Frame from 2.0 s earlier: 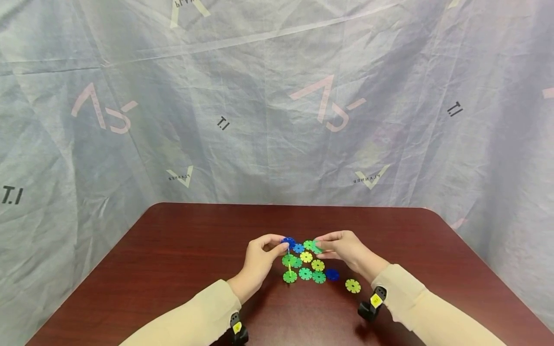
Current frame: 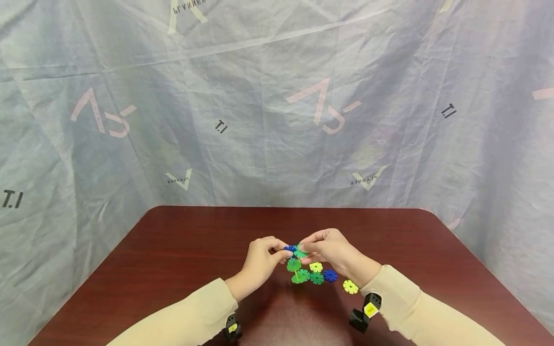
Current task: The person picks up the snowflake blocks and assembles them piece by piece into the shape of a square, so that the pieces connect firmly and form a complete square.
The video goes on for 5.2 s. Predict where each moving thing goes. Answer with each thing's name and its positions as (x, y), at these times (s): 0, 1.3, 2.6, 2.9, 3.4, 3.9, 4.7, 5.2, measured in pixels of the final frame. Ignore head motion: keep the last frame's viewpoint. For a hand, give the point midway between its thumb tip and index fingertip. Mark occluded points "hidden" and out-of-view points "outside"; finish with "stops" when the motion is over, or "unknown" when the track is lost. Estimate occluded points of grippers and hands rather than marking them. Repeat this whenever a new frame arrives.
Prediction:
assembled snowflake block chain: (293, 263) (282, 254) (280, 261) stops
green snowflake block: (300, 253) (294, 251) stops
yellow snowflake block: (316, 267) (316, 267) (316, 267) (315, 266) (315, 268) (316, 267) (309, 254) (305, 247)
right hand: (308, 245) (305, 244) (322, 258) (323, 262) (324, 263) (325, 261) (319, 247) (317, 243)

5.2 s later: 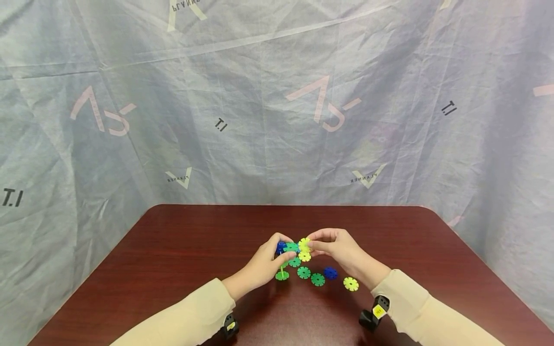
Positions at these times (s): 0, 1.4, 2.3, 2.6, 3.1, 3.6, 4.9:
yellow snowflake block: (351, 284) (351, 284) (351, 284) (351, 284) (349, 284) (349, 277) (315, 253)
right hand: (317, 241) (313, 244) (345, 255) (353, 273) (357, 283) (357, 275) (325, 247)

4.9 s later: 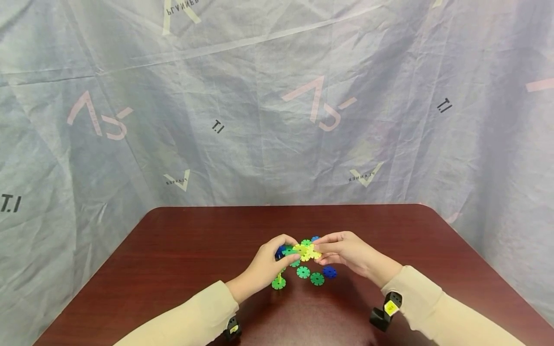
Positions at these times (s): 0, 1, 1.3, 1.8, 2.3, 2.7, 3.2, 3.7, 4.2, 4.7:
dark blue snowflake block: (330, 273) (330, 273) (330, 273) (330, 273) (328, 272) (329, 267) (324, 246) stops
right hand: (322, 246) (318, 241) (324, 242) (331, 259) (335, 270) (335, 270) (332, 246) stops

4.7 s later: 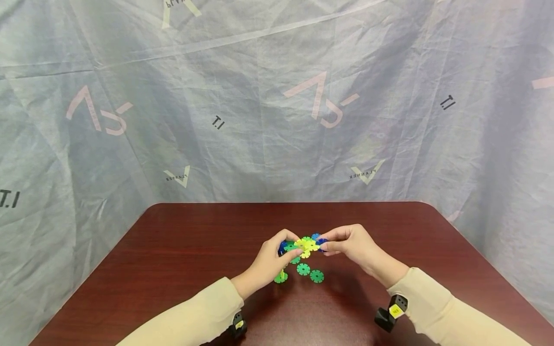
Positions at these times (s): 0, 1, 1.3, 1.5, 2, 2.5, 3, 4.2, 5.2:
assembled snowflake block chain: (283, 251) (283, 250) (285, 250) (285, 250) (281, 263) (286, 266) (288, 269) stops
green snowflake block: (291, 247) (290, 246) (287, 245) (286, 245) (279, 247) hidden hidden hidden hidden
yellow snowflake block: (300, 244) (300, 244) (296, 243) (293, 243) (286, 242) (283, 247) (279, 254) (282, 259) (283, 260)
yellow snowflake block: (312, 245) (310, 245) (306, 244) (303, 244) (297, 241) (290, 242) (284, 249) (283, 254) (284, 254)
dark blue snowflake block: (322, 244) (322, 242) (317, 240) (313, 239) (308, 236) (298, 237) (287, 241) (282, 245) (283, 247)
green snowflake block: (317, 276) (317, 276) (317, 276) (317, 276) (317, 276) (317, 276) (317, 275) (307, 249) (295, 248)
left hand: (312, 246) (313, 244) (319, 244) (320, 244) (312, 240) (305, 239) (298, 245) stops
right hand: (330, 242) (329, 243) (326, 243) (322, 241) (323, 248) (323, 268) (325, 273) (317, 245) (306, 244)

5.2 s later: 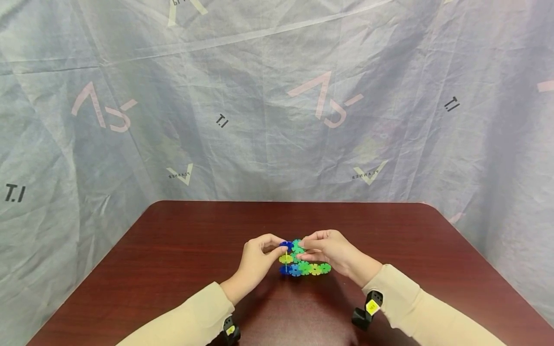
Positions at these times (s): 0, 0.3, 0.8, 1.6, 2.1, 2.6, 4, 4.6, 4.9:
green snowflake block: (305, 268) (305, 268) (305, 268) (305, 268) (304, 265) (303, 254) (309, 247) stops
right hand: (309, 243) (309, 244) (309, 244) (315, 262) (313, 264) (315, 252) (320, 244) stops

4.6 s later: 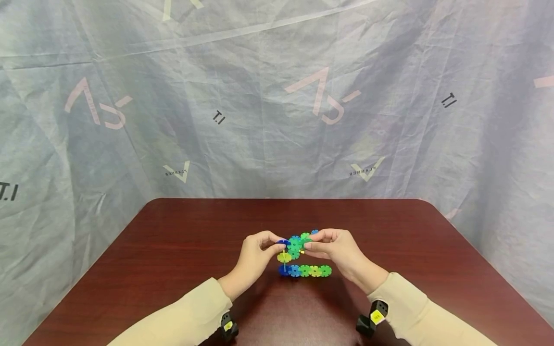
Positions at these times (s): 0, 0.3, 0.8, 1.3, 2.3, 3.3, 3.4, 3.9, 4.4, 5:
green snowflake block: (294, 255) (294, 255) (294, 255) (294, 255) (294, 255) (303, 249) stops
left hand: (296, 244) (295, 243) (308, 241) (307, 244) stops
right hand: (316, 243) (316, 242) (312, 243) (313, 243) (301, 247) (313, 241) (315, 241) (318, 239) (316, 240) (313, 239)

